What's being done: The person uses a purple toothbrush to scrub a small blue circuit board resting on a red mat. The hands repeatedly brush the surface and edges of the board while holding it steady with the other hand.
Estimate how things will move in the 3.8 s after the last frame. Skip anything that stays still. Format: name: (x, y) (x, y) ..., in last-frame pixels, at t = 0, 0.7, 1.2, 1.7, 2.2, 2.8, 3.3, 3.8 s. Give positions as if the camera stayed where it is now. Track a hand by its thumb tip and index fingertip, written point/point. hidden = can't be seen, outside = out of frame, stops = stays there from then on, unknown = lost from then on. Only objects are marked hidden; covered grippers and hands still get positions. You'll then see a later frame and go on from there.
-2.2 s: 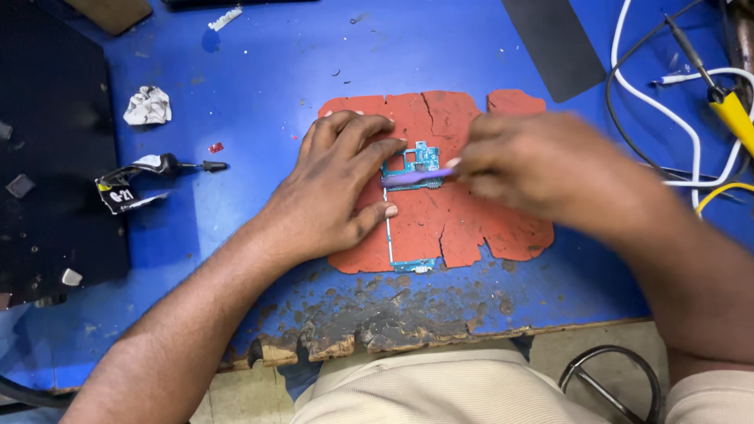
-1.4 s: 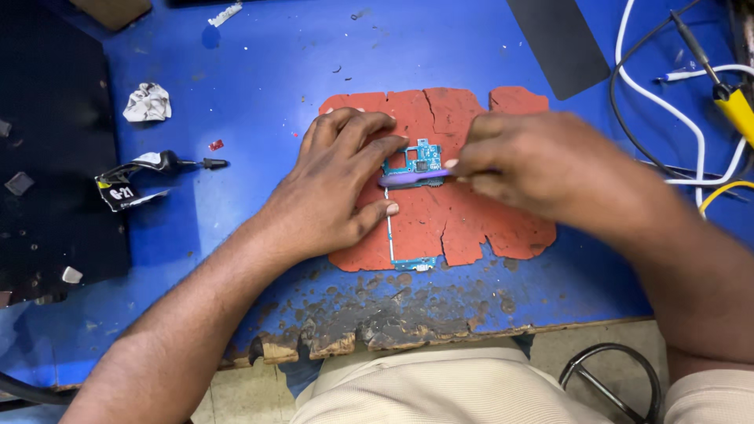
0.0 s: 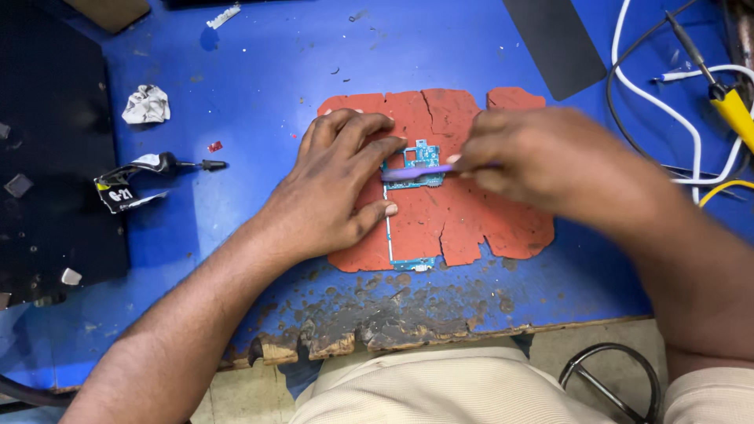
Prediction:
purple toothbrush: (448, 168) (465, 160) (452, 168) (462, 165) (448, 171) (463, 167) (448, 172) (457, 162)
right hand: (481, 184)/(466, 170) (496, 178)/(481, 166) (494, 178)/(478, 167) (488, 183)/(472, 166) (482, 181)/(461, 168) (484, 186)/(472, 172) (482, 184)/(464, 170) (478, 184)/(461, 167)

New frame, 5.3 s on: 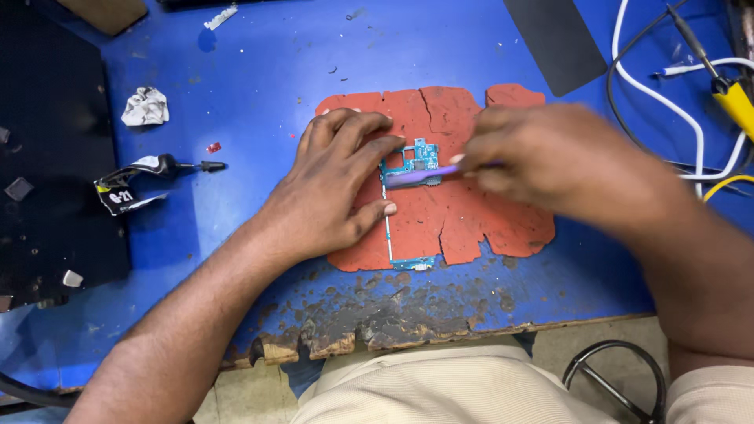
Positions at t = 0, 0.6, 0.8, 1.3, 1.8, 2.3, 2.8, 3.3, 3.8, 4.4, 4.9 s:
purple toothbrush: (452, 170) (470, 146) (480, 142) (453, 158) (482, 146) (454, 153) (485, 144) (449, 161) (479, 133) (455, 167) (467, 141)
left hand: (387, 210)/(398, 138) (386, 211)/(397, 139) (386, 211)/(396, 140) (387, 211)/(395, 139) (388, 212)/(396, 140) (387, 211)/(397, 140) (386, 212)/(397, 141) (384, 208)/(394, 137) (388, 209)/(397, 134) (390, 204)/(404, 152) (389, 208)/(403, 157)
right hand: (483, 180)/(470, 167) (505, 158)/(493, 144) (511, 160)/(496, 146) (484, 169)/(472, 152) (502, 161)/(492, 144) (493, 160)/(478, 146) (498, 163)/(481, 145) (486, 171)/(474, 158) (506, 137)/(494, 115) (479, 157)/(479, 140) (480, 135)/(479, 124)

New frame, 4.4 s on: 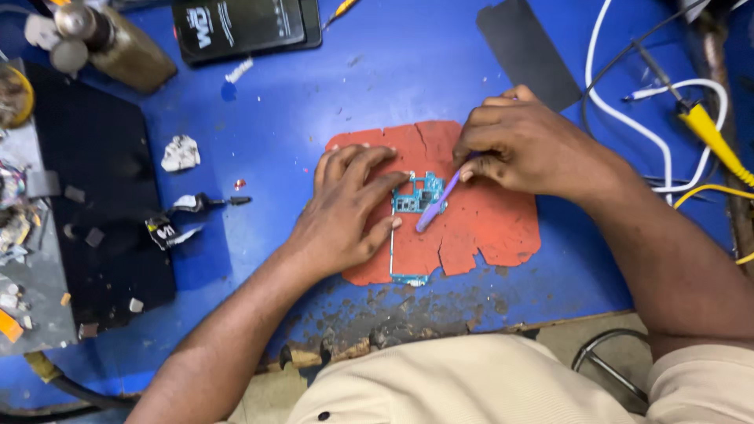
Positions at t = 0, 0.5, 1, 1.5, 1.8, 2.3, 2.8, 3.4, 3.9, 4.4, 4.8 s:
purple toothbrush: (450, 186) (460, 161) (443, 187) (449, 166) (456, 157) (456, 164) (438, 188) (439, 191) (462, 181) (439, 198) (459, 185)
left hand: (393, 223)/(402, 176) (392, 227)/(401, 180) (392, 229)/(402, 181) (389, 230)/(399, 181) (389, 229)/(398, 181) (390, 231)/(399, 183) (390, 233)/(394, 185) (392, 233)/(393, 185) (393, 237)/(388, 189) stops
right hand: (471, 176)/(470, 160) (472, 155)/(470, 146) (474, 157)/(459, 151) (475, 152)/(467, 144) (476, 150)/(468, 141) (482, 161)/(474, 155) (478, 193)/(466, 182) (487, 198)/(470, 188) (482, 197)/(466, 187) (474, 208)/(458, 194) (481, 201)/(468, 187)

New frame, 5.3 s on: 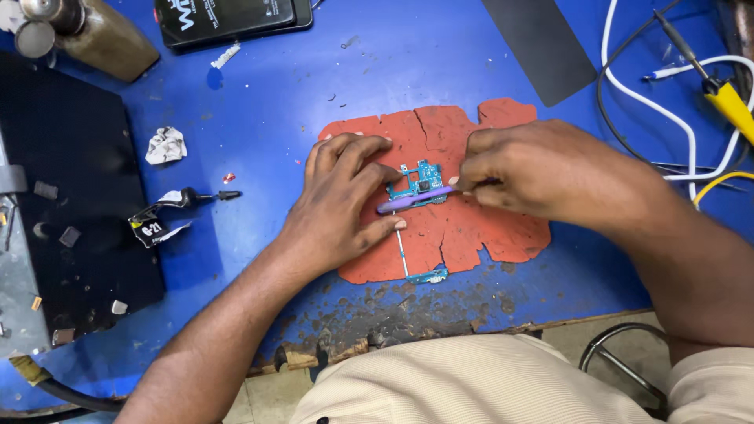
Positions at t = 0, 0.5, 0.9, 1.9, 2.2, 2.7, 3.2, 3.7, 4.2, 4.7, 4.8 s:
purple toothbrush: (444, 191) (462, 174) (445, 188) (450, 190) (453, 189) (442, 199) (469, 177) (432, 193) (452, 186) (468, 181) (458, 183)
right hand: (493, 200)/(476, 182) (486, 188)/(466, 173) (491, 197)/(475, 179) (494, 202)/(471, 188) (503, 204)/(480, 190) (494, 203)/(469, 192) (489, 203)/(472, 188) (482, 205)/(460, 193) (501, 198)/(466, 183) (501, 197)/(480, 182) (495, 199)/(473, 184)

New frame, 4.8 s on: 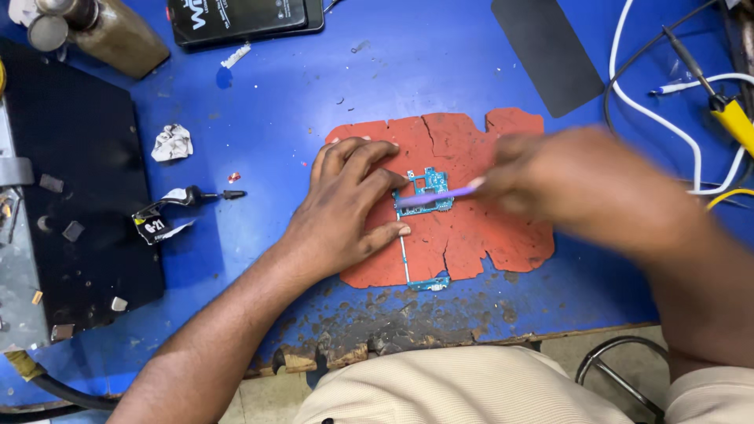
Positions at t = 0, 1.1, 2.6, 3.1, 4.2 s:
purple toothbrush: (464, 191) (472, 189) (489, 169) (462, 186) (479, 186)
left hand: (403, 235)/(399, 187) (403, 233)/(399, 184) (402, 233)/(398, 171) (402, 233)/(397, 178) (399, 231)/(397, 177)
right hand: (501, 208)/(479, 192) (504, 205)/(485, 188) (523, 184)/(511, 167) (512, 198)/(492, 180) (507, 206)/(484, 187)

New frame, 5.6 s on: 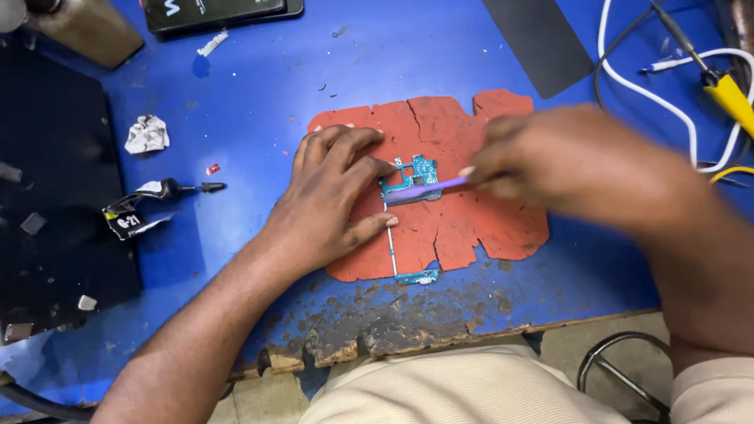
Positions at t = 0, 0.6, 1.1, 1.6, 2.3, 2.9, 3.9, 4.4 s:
purple toothbrush: (456, 181) (480, 109) (309, 126) hidden hidden hidden hidden (81, 31)
left hand: (390, 223)/(388, 173) (392, 205)/(379, 129) (335, 143)/(364, 143) (35, 72)/(1, 35) (54, 63)/(71, 65) (63, 53)/(84, 70) (50, 49)/(45, 37) (89, 52)/(90, 24)
right hand: (488, 199)/(465, 179) (519, 125)/(502, 107) (423, 165)/(434, 146) (423, 156)/(422, 138) (427, 164)/(424, 149) (426, 174)/(424, 160) (428, 177)/(426, 163) (433, 165)/(436, 150)

